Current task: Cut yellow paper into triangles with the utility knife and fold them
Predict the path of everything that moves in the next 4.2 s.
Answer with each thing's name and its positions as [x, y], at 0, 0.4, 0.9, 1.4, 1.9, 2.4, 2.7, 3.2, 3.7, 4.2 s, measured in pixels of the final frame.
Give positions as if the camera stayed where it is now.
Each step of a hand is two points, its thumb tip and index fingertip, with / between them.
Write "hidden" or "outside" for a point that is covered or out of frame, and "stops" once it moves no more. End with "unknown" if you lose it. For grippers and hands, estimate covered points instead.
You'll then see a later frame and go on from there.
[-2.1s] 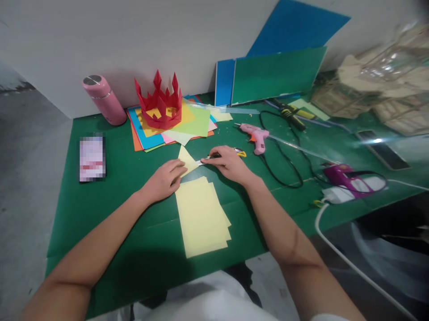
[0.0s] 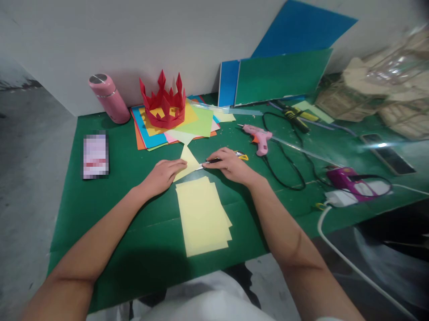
yellow utility knife: [223, 161] [223, 163] [221, 165] [219, 166] [215, 169] [214, 169] [213, 170] [210, 172] [203, 175] [219, 155]
left hand: [179, 169]/[189, 167] [179, 169]/[188, 167] [178, 169]/[188, 167] [177, 170]/[188, 168] [178, 169]/[189, 168] [178, 169]/[189, 168] [179, 169]/[189, 168] [174, 169]/[188, 169] [173, 170]/[188, 169] [185, 180]/[188, 170]
right hand: [218, 162]/[201, 166] [216, 164]/[201, 168] [215, 165]/[200, 169] [213, 167]/[198, 170] [210, 169]/[194, 173] [211, 169]/[195, 173] [208, 170]/[194, 174] [205, 171]/[191, 175] [205, 172]/[190, 177] [222, 156]/[209, 152]

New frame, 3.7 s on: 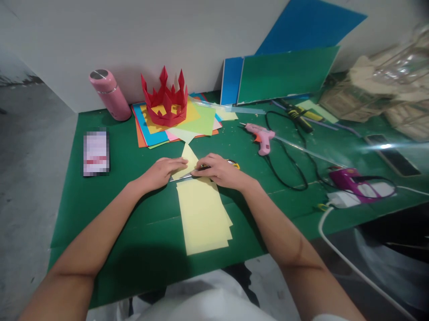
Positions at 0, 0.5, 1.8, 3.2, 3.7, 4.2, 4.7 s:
yellow utility knife: [204, 173] [221, 154] [234, 156] [234, 156] [233, 162] stops
folded yellow paper triangle: [188, 160] [190, 160] [198, 146] [209, 133] [213, 133] [211, 135] [211, 135]
yellow paper strip: hidden hidden [170, 155] [155, 172] stops
left hand: [174, 168]/[189, 168] [186, 179]/[189, 168] [162, 153]/[165, 151] [202, 204]/[200, 174] [199, 200]/[199, 177] [196, 191]/[197, 173] [194, 184]/[185, 167]
right hand: [206, 170]/[191, 175] [224, 155]/[210, 150] [213, 153]/[210, 154] [215, 152]/[211, 143] [219, 152]/[215, 141] [217, 151]/[211, 144] [226, 168]/[215, 155]

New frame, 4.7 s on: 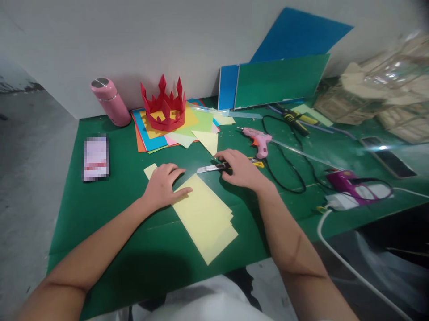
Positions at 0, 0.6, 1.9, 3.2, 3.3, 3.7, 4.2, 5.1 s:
yellow utility knife: [230, 165] [239, 162] stops
yellow paper strip: [153, 175] [156, 195] [147, 193] stops
yellow paper sheet: [202, 214] [202, 214] [196, 179] [195, 181] [195, 182] [197, 183] [195, 181] [199, 180]
left hand: [193, 188]/[185, 171] [172, 171]/[158, 160] [184, 175]/[178, 161] [181, 172]/[176, 164] [183, 173]/[178, 165] [187, 176]/[175, 166] [189, 176]/[177, 167] [187, 183]/[179, 179]
right hand: [225, 171]/[214, 159] [233, 157]/[233, 148] [200, 171]/[202, 159] [199, 174]/[195, 168] [202, 168]/[198, 161] [196, 175]/[197, 159] [193, 172]/[196, 156] [193, 174]/[196, 171]

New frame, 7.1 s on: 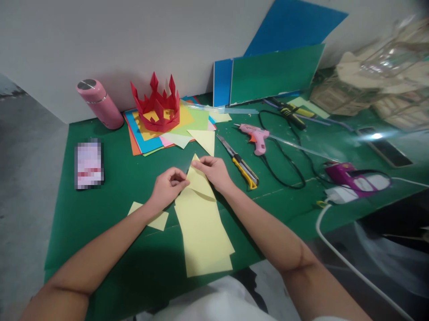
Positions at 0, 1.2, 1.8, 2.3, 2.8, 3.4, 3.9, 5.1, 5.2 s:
yellow paper sheet: [198, 182] [198, 182] [197, 183] [198, 183] [197, 185] [197, 191] [197, 190] [196, 185] [196, 185]
left hand: [190, 182]/[184, 180] [189, 181]/[193, 176] [187, 182]/[193, 174] [188, 185]/[195, 176] [189, 182]/[193, 177] [187, 184]/[195, 175] [187, 186]/[197, 174] [189, 183]/[190, 159] [189, 184]/[190, 159]

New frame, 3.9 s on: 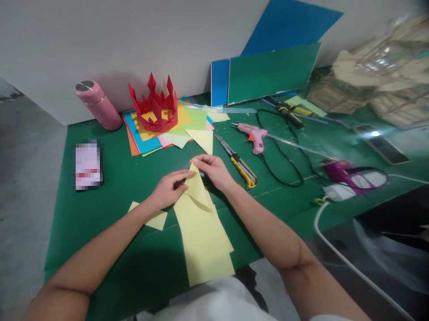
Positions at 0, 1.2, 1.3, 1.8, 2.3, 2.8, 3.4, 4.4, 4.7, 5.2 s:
yellow paper sheet: [196, 190] [195, 185] [195, 185] [185, 173] [177, 169] [184, 171] [185, 173] [189, 172] stops
left hand: [186, 186]/[196, 173] [188, 183]/[188, 158] [188, 183]/[188, 159] [176, 170]/[169, 147] [167, 163]/[157, 143] [170, 161]/[162, 147] [168, 160]/[153, 154] [180, 170]/[168, 162] [183, 173]/[172, 164] [183, 172]/[171, 163]
right hand: [193, 160]/[191, 163] [190, 165]/[192, 167] [190, 165]/[193, 168] [191, 165]/[195, 168] [195, 165]/[199, 168] [200, 159]/[201, 160] [199, 155]/[193, 168] [189, 168]/[188, 167] stops

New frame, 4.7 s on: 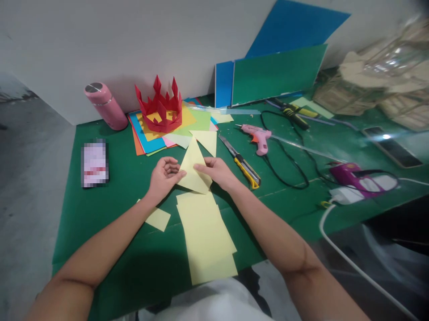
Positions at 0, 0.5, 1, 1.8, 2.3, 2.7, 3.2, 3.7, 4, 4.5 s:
yellow paper sheet: [194, 169] [195, 170] [193, 170] [192, 172] [196, 181] [196, 184] [196, 190] [194, 185] [191, 179] [173, 157]
left hand: [187, 173]/[175, 164] [186, 172]/[175, 163] [186, 173]/[181, 165] [184, 170]/[173, 166] [189, 177]/[191, 170] [189, 180]/[194, 172] [189, 186]/[199, 169] [186, 184]/[193, 160] [184, 179]/[186, 155] [166, 159]/[158, 139]
right hand: [193, 167]/[192, 166] [192, 167]/[192, 167] [192, 167]/[192, 167] [191, 169]/[191, 168] [194, 163]/[196, 167] [194, 161]/[198, 168] [195, 160]/[197, 164] [194, 160]/[196, 169] [195, 166]/[198, 171] [201, 163]/[204, 168]

